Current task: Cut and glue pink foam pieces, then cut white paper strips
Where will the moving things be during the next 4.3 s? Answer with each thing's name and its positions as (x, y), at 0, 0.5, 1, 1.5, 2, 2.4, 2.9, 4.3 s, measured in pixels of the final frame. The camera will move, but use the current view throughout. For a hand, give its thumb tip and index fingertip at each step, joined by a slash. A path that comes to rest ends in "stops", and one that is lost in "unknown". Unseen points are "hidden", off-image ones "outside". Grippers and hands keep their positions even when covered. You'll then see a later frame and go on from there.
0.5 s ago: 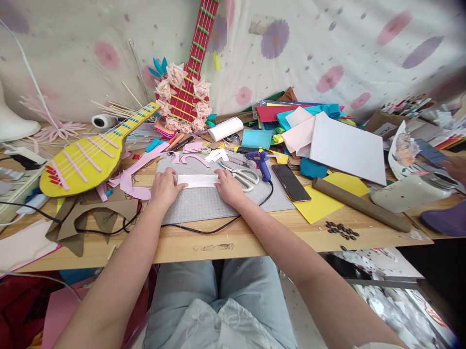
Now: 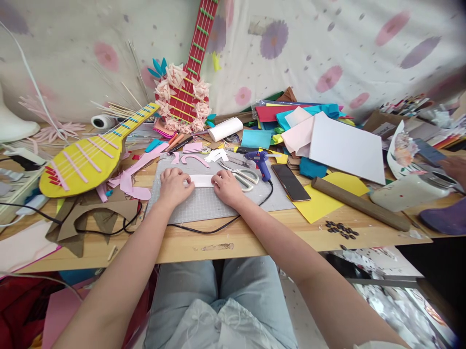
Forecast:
white paper sheet: (197, 180) (197, 180) (197, 181) (197, 181) (198, 180) (198, 180) (201, 181) (179, 168)
left hand: (192, 183)/(190, 184) (202, 186)/(192, 184) (186, 185)/(183, 183) (175, 178)/(179, 175) (210, 207)/(209, 184) (211, 208)/(212, 185) (202, 179)/(202, 167) (185, 169)/(182, 163)
right hand: (215, 183)/(212, 183) (206, 185)/(211, 180) (215, 183)/(215, 181) (215, 183)/(215, 181) (219, 182)/(215, 180) (223, 180)/(217, 177) (217, 184)/(214, 183) (237, 174)/(237, 169)

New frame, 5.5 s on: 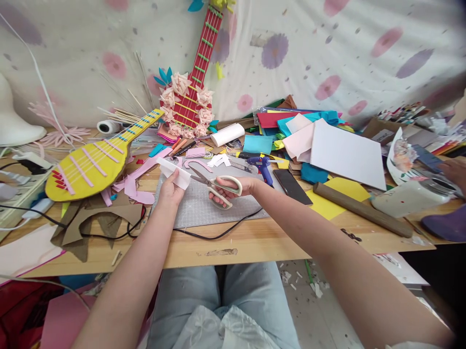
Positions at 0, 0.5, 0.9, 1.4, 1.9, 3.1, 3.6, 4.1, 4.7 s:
white paper sheet: (175, 173) (176, 172) (177, 172) (179, 172) (183, 173) (187, 175) (190, 175) stops
left hand: (178, 171)/(174, 164) (183, 171)/(178, 165) (184, 172)/(177, 165) (185, 172)/(180, 165) (190, 173)/(186, 164) (196, 175)/(192, 167) (198, 176)/(193, 169) (192, 172)/(189, 167) (194, 173)/(190, 168)
right hand: (214, 177)/(213, 199) (217, 172)/(212, 196) (218, 174)/(218, 195) (221, 176)/(220, 197) (221, 172)/(218, 198) (222, 174)/(222, 194) (220, 173)/(218, 197) (222, 174)/(218, 198) (224, 175)/(221, 194)

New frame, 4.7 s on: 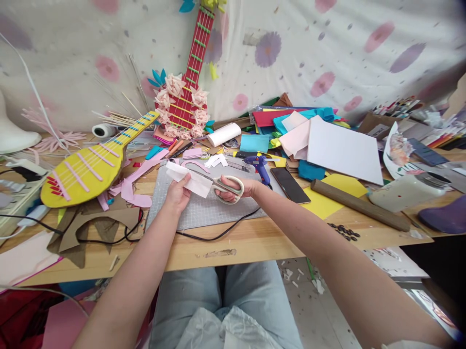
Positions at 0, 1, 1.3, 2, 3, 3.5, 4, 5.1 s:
white paper sheet: (189, 178) (190, 179) (190, 179) (192, 179) (194, 181) (195, 183) (195, 181) (163, 156)
white-handled scissors: (218, 184) (215, 185) (212, 185) (211, 184) (210, 183) (211, 181) (218, 175) (238, 166)
narrow white paper strip: hidden hidden hidden hidden hidden hidden (211, 187) (224, 180)
left hand: (190, 175)/(186, 169) (184, 170)/(180, 165) (186, 171)/(182, 166) (187, 172)/(182, 165) (192, 174)/(189, 170) (197, 176)/(193, 171) (196, 176)/(192, 171) (158, 148)/(150, 144)
right hand: (220, 176)/(218, 195) (220, 175)/(216, 200) (220, 176)/(217, 199) (220, 180)/(217, 197) (218, 178)/(218, 196) (217, 175)/(216, 193) (218, 175)/(218, 185) (227, 175)/(230, 173)

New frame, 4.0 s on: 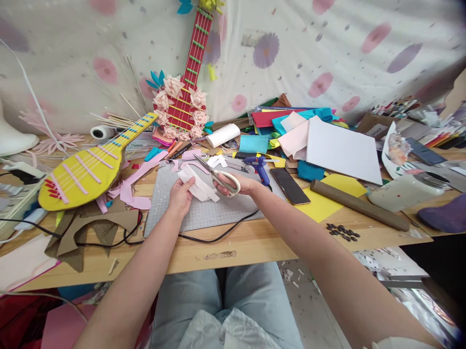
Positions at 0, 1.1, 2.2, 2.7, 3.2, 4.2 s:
white paper sheet: (194, 183) (162, 157) (155, 168) stops
white-handled scissors: (217, 176) (237, 167) (222, 174) (216, 183) (216, 183) (217, 178)
narrow white paper strip: (210, 189) (223, 182) (209, 181) (207, 186) stops
left hand: (196, 178)/(192, 172) (157, 150)/(149, 146) (208, 181)/(212, 176) (202, 179)/(209, 177) (200, 175)/(208, 177) (208, 180)/(208, 176)
right hand: (218, 176)/(217, 186) (226, 177)/(230, 174) (213, 191)/(219, 181) (211, 194)/(216, 185) (213, 195)/(217, 186) (208, 185)/(214, 178)

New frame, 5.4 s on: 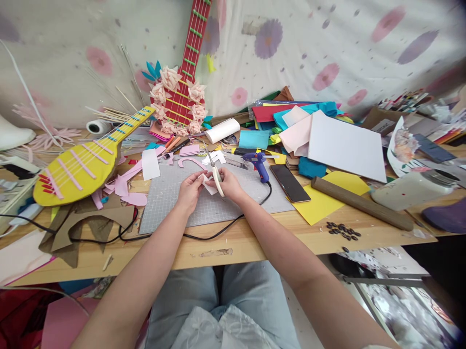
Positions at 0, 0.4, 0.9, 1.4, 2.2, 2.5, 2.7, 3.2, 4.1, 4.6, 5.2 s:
white-handled scissors: (216, 174) (216, 174) (214, 176) (220, 174) (212, 184) (209, 185) (209, 182) (210, 177) (234, 164) stops
narrow white paper strip: (208, 183) (208, 184) (208, 187) (206, 180) (180, 166) (182, 166) (187, 167) (193, 167) (202, 162) (193, 168) (186, 162)
left hand: (206, 176)/(207, 172) (206, 177)/(208, 172) (207, 179)/(205, 181) (202, 174)/(198, 177) (173, 172)/(174, 168) (175, 172)/(178, 167) (180, 172)/(181, 168) (185, 172)/(185, 170) (196, 158)/(195, 159) (193, 161)/(190, 159) (187, 156)/(185, 149)
right hand: (206, 183)/(213, 177) (205, 182)/(212, 176) (205, 185)/(214, 179) (211, 184)/(218, 177) (218, 169)/(204, 194) (214, 171)/(201, 198) (215, 169)/(202, 194) (215, 166)/(200, 187) (230, 168)/(236, 173) stops

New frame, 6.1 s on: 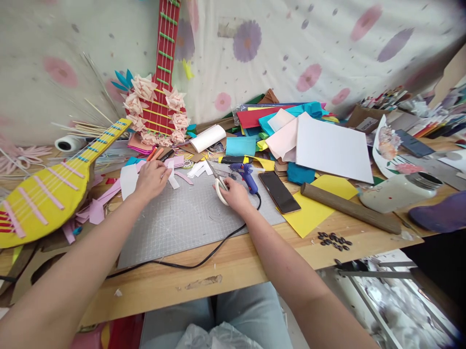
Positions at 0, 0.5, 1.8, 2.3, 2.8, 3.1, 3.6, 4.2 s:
narrow white paper strip: (173, 179) (173, 179) (173, 179) (173, 173) (176, 161) (194, 159) (195, 169) (195, 169)
left hand: (171, 169)/(169, 172) (192, 174)/(191, 172) (172, 177)/(164, 177) (170, 170)/(166, 170) (179, 163)/(173, 161) (196, 162)/(189, 156) (156, 169)/(155, 171) (149, 194)/(150, 195)
right hand: (215, 185)/(221, 187) (215, 185)/(221, 187) (219, 192)/(223, 189) (219, 190)/(223, 188) (220, 189)/(223, 188) (221, 188)/(224, 186) (222, 190)/(225, 186) (223, 192)/(227, 186)

